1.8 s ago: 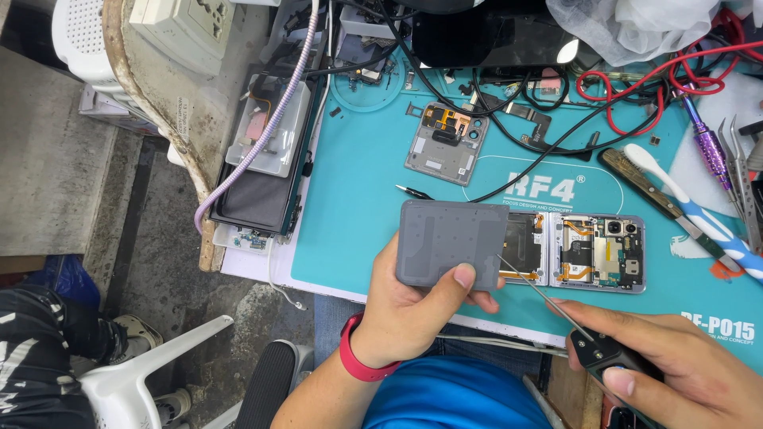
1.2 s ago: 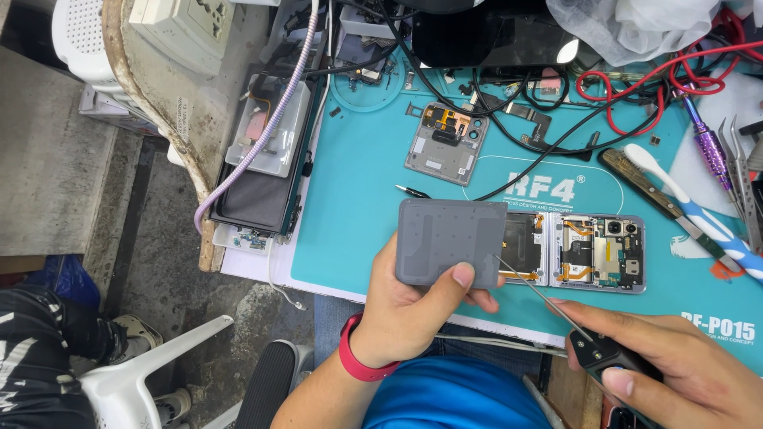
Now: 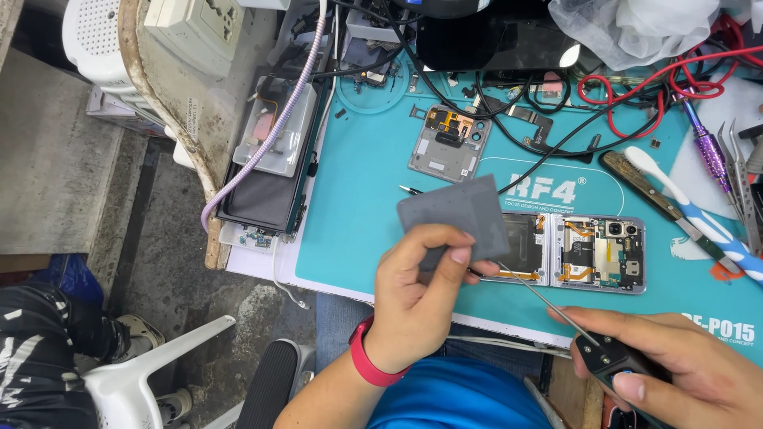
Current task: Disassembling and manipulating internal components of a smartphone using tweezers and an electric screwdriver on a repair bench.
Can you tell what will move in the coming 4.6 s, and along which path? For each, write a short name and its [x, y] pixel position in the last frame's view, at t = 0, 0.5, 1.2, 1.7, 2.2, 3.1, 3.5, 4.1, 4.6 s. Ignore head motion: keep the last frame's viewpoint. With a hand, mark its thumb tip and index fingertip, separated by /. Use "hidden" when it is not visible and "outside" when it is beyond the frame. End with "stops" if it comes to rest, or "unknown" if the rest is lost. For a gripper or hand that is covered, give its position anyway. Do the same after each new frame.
gray phone back cover: [454, 222] [503, 260] [528, 291] [450, 237] [463, 240] stops
black electric screwdriver: [615, 366] [633, 375] [684, 392] [666, 357] [641, 354] [653, 348] [651, 348] [646, 347] [642, 345]
left hand: [462, 249]/[459, 237] [500, 292]/[505, 290] [517, 319]/[511, 320] [463, 265]/[440, 235] [475, 264]/[426, 182] [472, 262]/[430, 172] [474, 264]/[432, 174] stops
right hand: [611, 374]/[552, 310] [642, 383]/[560, 328] [696, 394]/[601, 346] [669, 366]/[604, 298] [629, 363]/[581, 298] [643, 357]/[602, 296] [639, 358]/[597, 293] [637, 358]/[594, 287] [634, 355]/[588, 283]

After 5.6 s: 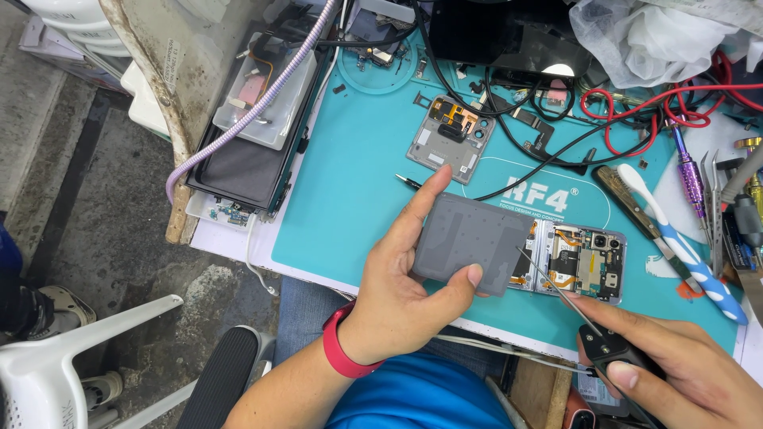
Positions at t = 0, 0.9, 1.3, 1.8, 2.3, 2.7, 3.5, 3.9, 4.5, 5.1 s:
black electric screwdriver: [612, 355] [613, 354] [612, 352] [620, 346] [614, 355] [613, 355] [622, 352] [620, 349] [616, 352] [663, 344]
right hand: [608, 364]/[567, 292] [607, 359]/[565, 288] [608, 359]/[564, 287] [621, 351]/[576, 277] [613, 363]/[569, 291] [610, 363]/[569, 290] [622, 358]/[574, 281] [617, 357]/[572, 280] [612, 358]/[571, 283] [674, 340]/[616, 268]

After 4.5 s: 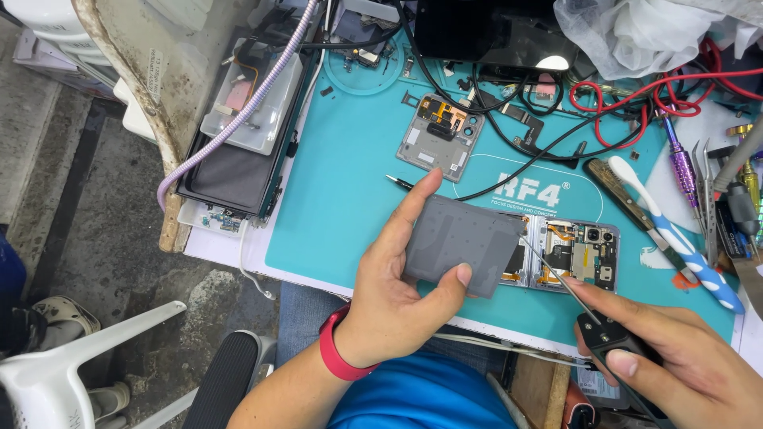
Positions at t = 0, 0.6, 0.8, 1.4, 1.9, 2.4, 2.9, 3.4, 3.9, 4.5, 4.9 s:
gray phone back cover: [463, 245] [464, 253] [486, 277] [544, 334] [549, 346] [488, 255] [437, 217] [440, 222] [441, 227] [441, 229] [447, 240]
black electric screwdriver: [612, 344] [656, 336] [679, 339] [670, 345] [647, 356] [629, 351] [591, 365] [580, 366] [580, 364] [585, 354] [592, 368]
left hand: [463, 267]/[439, 175] [461, 268]/[442, 180] [481, 293]/[467, 204] [537, 351]/[536, 258] [555, 367]/[550, 248] [501, 274]/[520, 275] [437, 239]/[485, 232] [461, 252]/[486, 260] [461, 253]/[484, 265] [460, 253]/[481, 265] [462, 260]/[477, 284]
right hand: [607, 351]/[566, 277] [666, 331]/[608, 260] [632, 353]/[638, 294] [624, 335]/[642, 294] [602, 351]/[614, 311] [634, 343]/[586, 288] [591, 376]/[544, 304] [569, 373]/[536, 306] [568, 372]/[535, 306] [582, 363]/[545, 298] [586, 380]/[536, 316]

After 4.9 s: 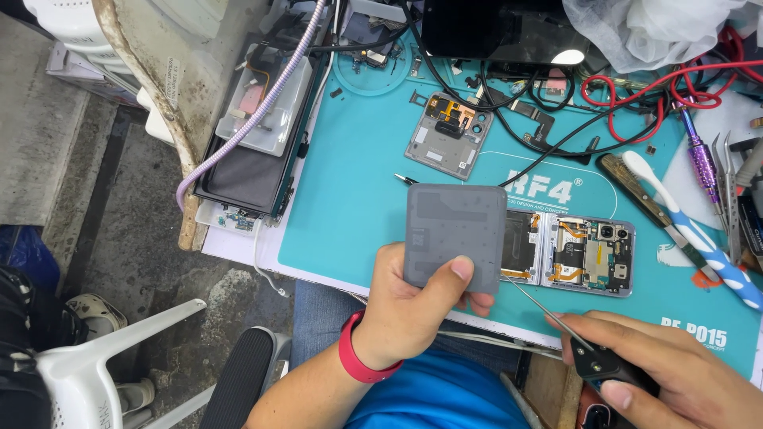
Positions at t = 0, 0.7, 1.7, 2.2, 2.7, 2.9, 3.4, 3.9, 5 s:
left hand: [468, 258]/[485, 283] [481, 262]/[493, 248] [482, 271]/[479, 282] [480, 273]/[481, 284] [473, 272]/[476, 281] [475, 275]/[479, 286] [478, 280]/[480, 291] stops
right hand: [599, 381]/[548, 315] [610, 371]/[565, 306] [599, 372]/[554, 315] [599, 368]/[552, 308] [608, 375]/[560, 312] [607, 374]/[556, 310] [601, 370]/[554, 306] [602, 369]/[558, 304] [608, 368]/[562, 299]

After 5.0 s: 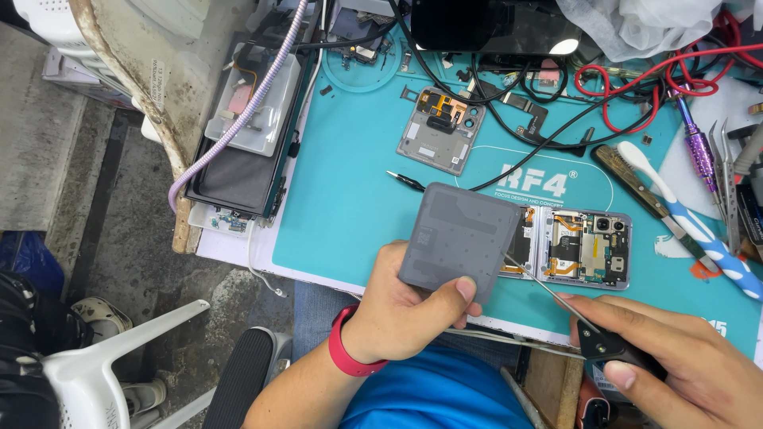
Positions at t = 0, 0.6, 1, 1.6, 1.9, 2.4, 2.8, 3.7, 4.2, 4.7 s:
gray phone back cover: [459, 242] [458, 239] [460, 241] [461, 243] [461, 244] [462, 244] [463, 245] [465, 247] [466, 247] [470, 254]
black electric screwdriver: [612, 353] [615, 354] [613, 355] [614, 351] [614, 350] [615, 348] [616, 346] [618, 343] [620, 341] [640, 335]
left hand: [472, 281]/[474, 286] [464, 270]/[475, 282] [465, 271]/[473, 287] [464, 273]/[470, 293] [466, 275]/[466, 299] [465, 275]/[472, 293] [465, 277]/[470, 296] [469, 277]/[476, 294] [468, 280]/[470, 298] [472, 290]/[470, 312]
right hand: [606, 362]/[559, 292] [610, 367]/[562, 298] [603, 365]/[558, 297] [605, 359]/[560, 293] [604, 357]/[560, 292] [605, 356]/[562, 291] [605, 353]/[564, 288] [609, 348]/[568, 283] [613, 347]/[573, 286] [641, 333]/[594, 266]

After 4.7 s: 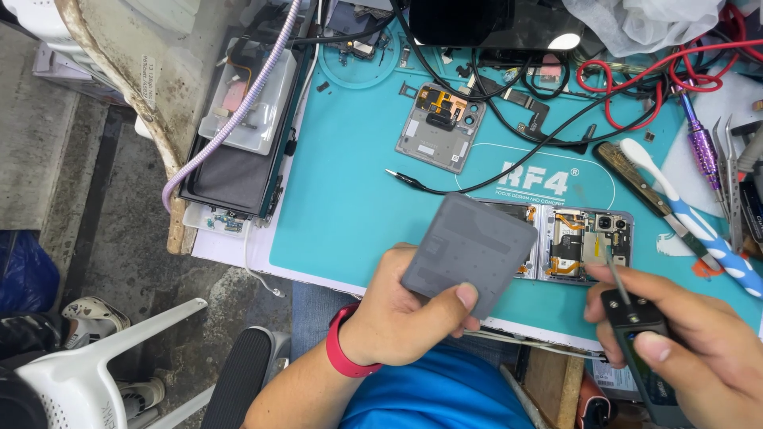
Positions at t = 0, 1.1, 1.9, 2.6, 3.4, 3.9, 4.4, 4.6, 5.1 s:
gray phone back cover: [470, 254] [560, 332] [440, 247] [445, 248] [453, 250] [479, 255] [556, 311] [571, 319] [452, 233]
black electric screwdriver: [640, 334] [634, 352] [612, 355] [611, 353] [612, 352] [631, 338] [658, 339] [661, 340] [614, 350]
left hand: [472, 291]/[469, 312] [567, 400]/[559, 275] [482, 292]/[419, 210] [486, 290]/[426, 215] [487, 294]/[438, 214] [484, 289]/[486, 232] [530, 334]/[499, 333] [562, 367]/[555, 345] [462, 243]/[503, 248]
right hand: [642, 332]/[594, 264] [597, 341]/[595, 308] [600, 366]/[551, 295] [595, 361]/[552, 290] [599, 361]/[556, 291] [617, 332]/[574, 268] [626, 326]/[636, 295] [616, 321]/[636, 299] [606, 365]/[561, 297]

